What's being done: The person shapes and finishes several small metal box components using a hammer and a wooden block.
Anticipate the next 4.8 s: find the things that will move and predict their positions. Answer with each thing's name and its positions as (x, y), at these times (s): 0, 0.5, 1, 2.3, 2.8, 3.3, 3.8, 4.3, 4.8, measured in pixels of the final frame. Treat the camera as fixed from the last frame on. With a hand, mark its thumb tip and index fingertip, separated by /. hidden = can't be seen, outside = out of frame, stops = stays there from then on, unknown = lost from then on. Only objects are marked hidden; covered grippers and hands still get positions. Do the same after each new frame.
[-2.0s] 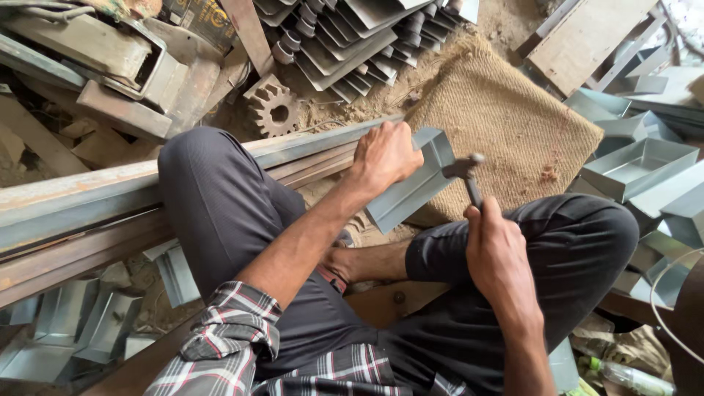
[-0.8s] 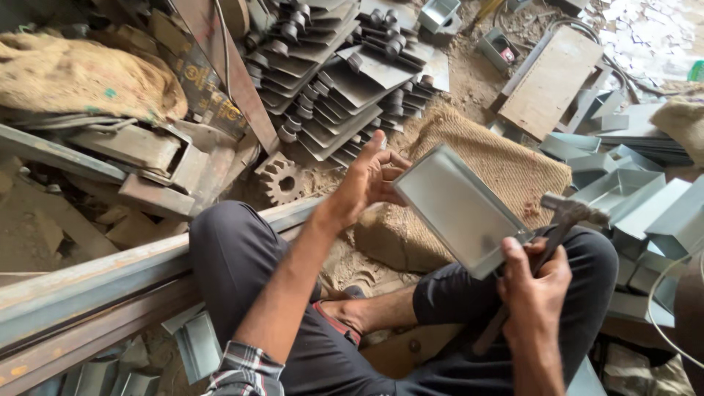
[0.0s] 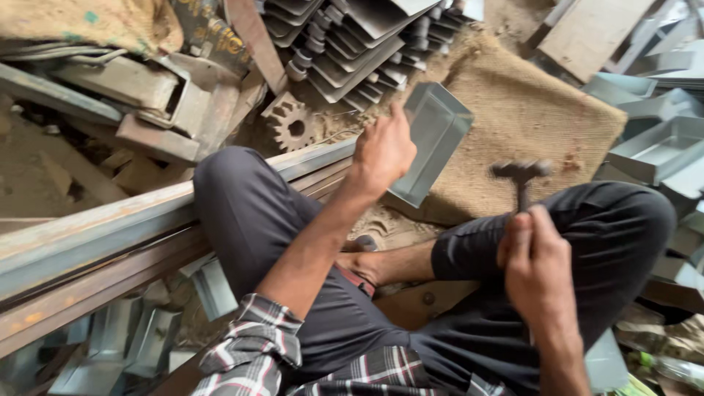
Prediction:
rectangular sheet metal box: (429, 143) (436, 137) (436, 137) (442, 141) (442, 129) (449, 118) (442, 136) (444, 128) (417, 162)
ball-peen hammer: (521, 207) (500, 223) (462, 211) (515, 245) (532, 257) (529, 253) (662, 276) (584, 216) (510, 230)
left hand: (399, 135)/(396, 114) (400, 119)/(397, 111) (408, 117)/(403, 110) (422, 117)/(435, 125) (382, 95)/(441, 98) (458, 171)/(426, 72) (438, 176)/(408, 94) (442, 175)/(411, 93) (440, 166)/(432, 126)
right hand: (517, 210)/(511, 228) (487, 228)/(486, 225) (451, 222)/(459, 233) (511, 248)/(491, 256) (527, 259)/(511, 262) (526, 259)/(506, 261) (676, 252)/(641, 253) (577, 214)/(553, 225) (506, 238)/(488, 241)

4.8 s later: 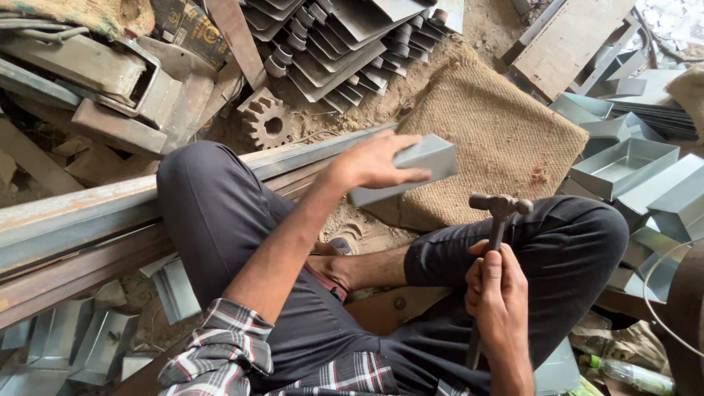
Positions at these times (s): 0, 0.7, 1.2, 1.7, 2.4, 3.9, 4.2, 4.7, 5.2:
rectangular sheet metal box: (405, 172) (385, 146) (384, 147) (385, 148) (397, 155) (409, 157) (411, 157) (412, 158) (417, 160)
ball-peen hammer: (494, 244) (457, 237) (450, 198) (443, 206) (478, 219) (476, 177) (610, 254) (606, 236) (574, 172)
left hand: (428, 177)/(420, 136) (397, 186)/(392, 119) (391, 186)/(389, 116) (392, 185)/(392, 115) (399, 186)/(390, 125) (408, 149)/(417, 136) (399, 153)/(417, 136) (399, 156)/(419, 133) (405, 158)/(419, 136)
right hand: (490, 251)/(473, 254) (453, 240)/(447, 240) (467, 216)/(446, 212) (442, 215)/(439, 213) (475, 225)/(462, 220) (485, 189)/(486, 188) (579, 200)/(563, 200) (564, 193)/(554, 193) (560, 192)/(548, 202)

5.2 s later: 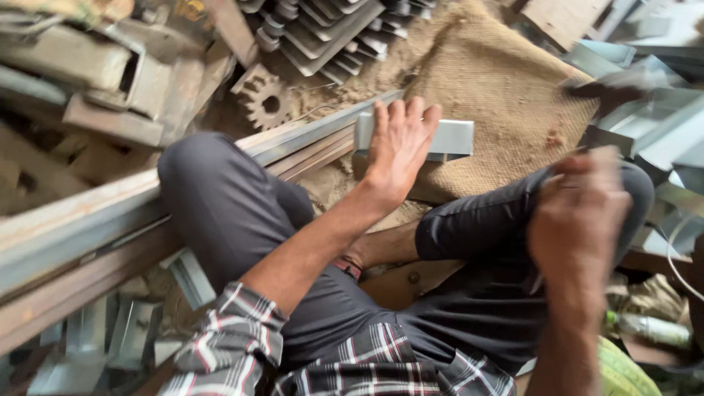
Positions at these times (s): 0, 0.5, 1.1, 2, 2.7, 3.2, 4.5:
rectangular sheet metal box: (415, 137) (413, 144) (412, 143) (416, 152) (438, 139) (470, 135) (440, 137)
ball-peen hammer: (588, 143) (500, 171) (545, 157) (681, 205) (567, 235) (541, 226) (522, 217)
left hand: (401, 135)/(416, 111) (390, 144)/(417, 114) (385, 143)/(411, 118) (399, 145)/(410, 125) (419, 153)/(427, 120) (498, 201)/(491, 189) (452, 163)/(458, 117)
right hand: (573, 165)/(559, 176) (504, 177)/(503, 185) (528, 181)/(524, 182) (680, 223)/(633, 217) (588, 253)/(560, 265) (562, 240)/(538, 254) (518, 241)/(510, 199)

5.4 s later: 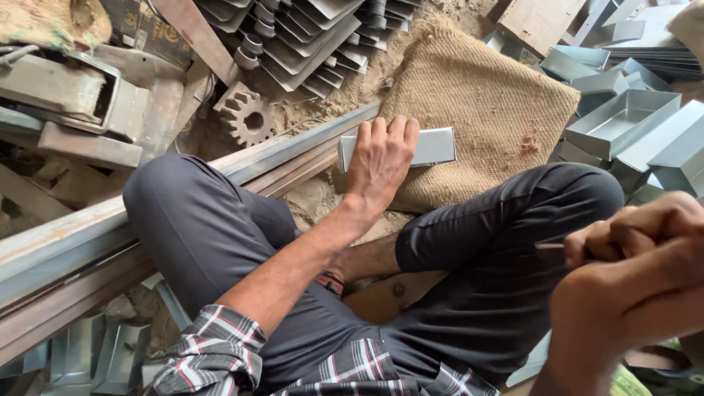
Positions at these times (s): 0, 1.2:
ball-peen hammer: (621, 242) (549, 171)
right hand: (546, 183)/(546, 180) (489, 190)/(494, 190)

